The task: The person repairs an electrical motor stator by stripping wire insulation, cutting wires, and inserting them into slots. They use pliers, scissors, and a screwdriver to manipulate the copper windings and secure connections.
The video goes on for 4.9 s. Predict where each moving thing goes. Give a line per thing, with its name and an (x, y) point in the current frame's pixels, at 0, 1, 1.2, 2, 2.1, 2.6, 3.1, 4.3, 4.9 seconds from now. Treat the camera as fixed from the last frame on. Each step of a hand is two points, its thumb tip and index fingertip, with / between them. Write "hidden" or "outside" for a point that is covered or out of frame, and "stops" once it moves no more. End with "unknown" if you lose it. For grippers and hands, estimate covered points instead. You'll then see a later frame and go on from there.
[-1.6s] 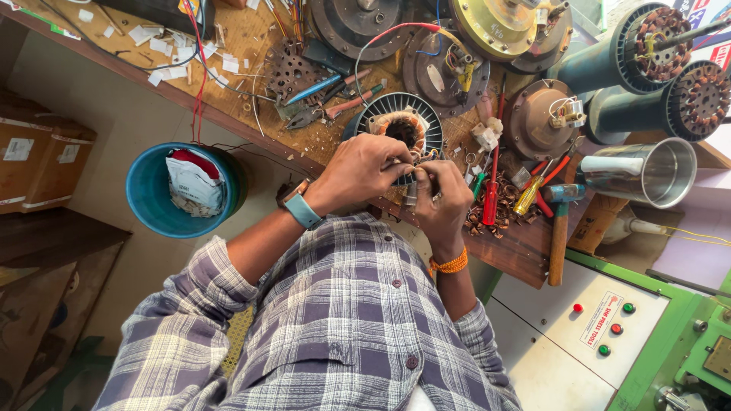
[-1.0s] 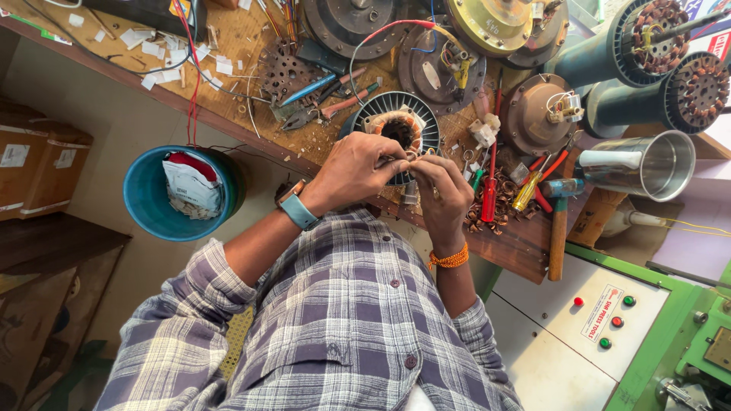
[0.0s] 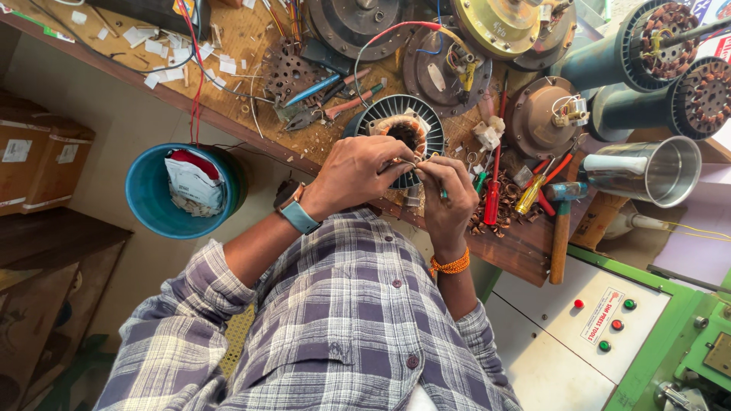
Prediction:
green-handled pliers: (443, 192) hidden hidden (448, 184) (443, 182) (450, 175) stops
left hand: (408, 169)/(409, 157) (403, 165)/(408, 155) (403, 157)/(399, 149) (357, 118)/(364, 114) (349, 115)/(355, 110) (331, 139)/(335, 140) (339, 202)/(338, 195) (334, 180)/(330, 158) (364, 162)/(364, 159)
right hand: (417, 167)/(422, 162) (437, 165)/(429, 167) (449, 169)/(440, 170) (461, 177)/(451, 177) (450, 178)/(441, 179) (511, 255)/(502, 253) (510, 243)/(510, 241) (504, 201)/(513, 195) (478, 184)/(482, 179)

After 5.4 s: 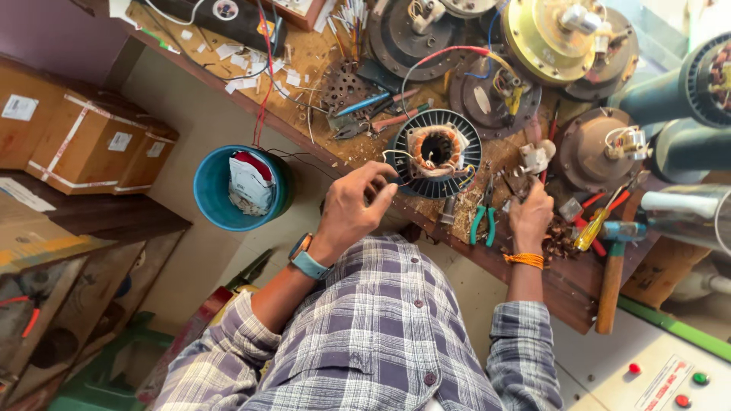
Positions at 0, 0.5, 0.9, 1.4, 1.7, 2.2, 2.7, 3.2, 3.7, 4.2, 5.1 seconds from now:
steel scissors: (514, 186) (548, 204) (434, 224) (428, 216) (431, 217) (435, 213) (437, 201) (475, 211) (460, 210) (419, 209) (421, 194)
left hand: (394, 186)/(393, 176) (397, 204)/(401, 205) (403, 211)/(401, 214) (404, 208)/(399, 211) (404, 209)/(400, 211) (402, 209)/(397, 213) (407, 221)/(404, 223) (399, 197)/(402, 181) (394, 187)/(398, 198) (390, 192)/(393, 207) (393, 199)/(396, 212)
right hand: (515, 197)/(532, 177) (541, 201)/(537, 199) (438, 231)/(435, 216) (426, 220)/(422, 203) (423, 220)/(421, 204) (427, 220)/(427, 206) (433, 211)/(431, 195) (463, 217)/(465, 206) (448, 217)/(452, 204) (417, 212)/(414, 199) (417, 205)/(416, 192)

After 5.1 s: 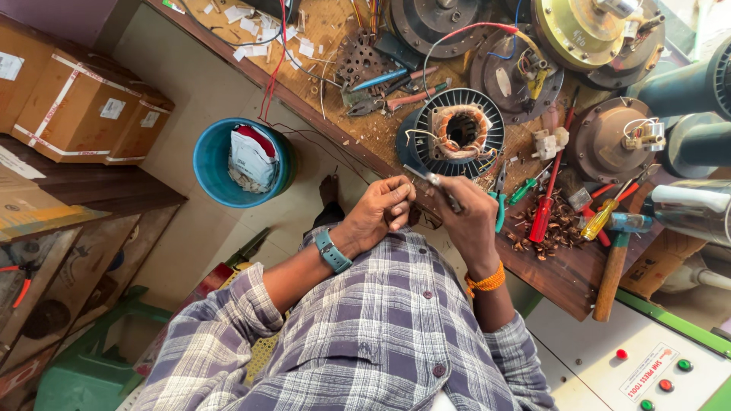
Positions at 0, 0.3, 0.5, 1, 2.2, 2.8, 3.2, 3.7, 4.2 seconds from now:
steel scissors: (434, 183) (447, 191) (460, 195) (443, 198) (511, 200) (495, 172) stops
short thin wire piece: (412, 186) (411, 187) (409, 181) (426, 181) hidden hidden hidden hidden hidden
left hand: (406, 186)/(408, 200) (402, 185)/(405, 199) (388, 172)/(403, 182) (401, 200)/(426, 179) (414, 221)/(427, 214) (423, 215)/(433, 208) (451, 261)/(467, 246) (467, 270)/(486, 260) (496, 273)/(521, 256)
right hand: (431, 193)/(431, 179) (436, 199)/(437, 185) (446, 200)/(449, 186) (435, 198)/(439, 187) (489, 212)/(498, 200) (586, 220)/(585, 211) (582, 279)/(582, 272) (574, 250)/(575, 253) (616, 280)/(598, 276)

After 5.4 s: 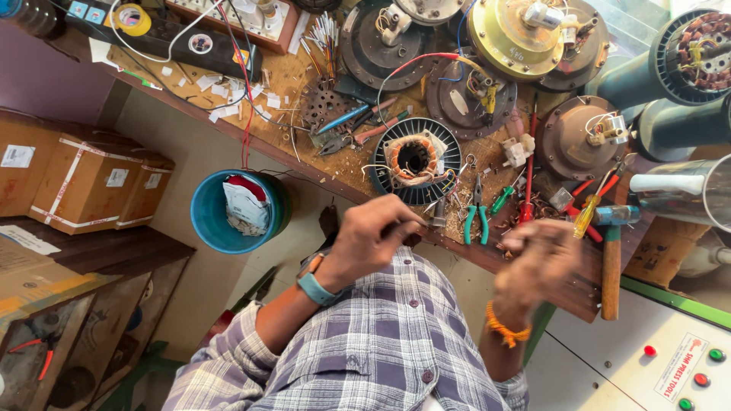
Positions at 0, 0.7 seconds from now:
short thin wire piece: (428, 226) (411, 231)
left hand: (414, 227)/(413, 222) (399, 236)/(406, 229)
right hand: (557, 225)/(538, 234) (418, 236)/(421, 227)

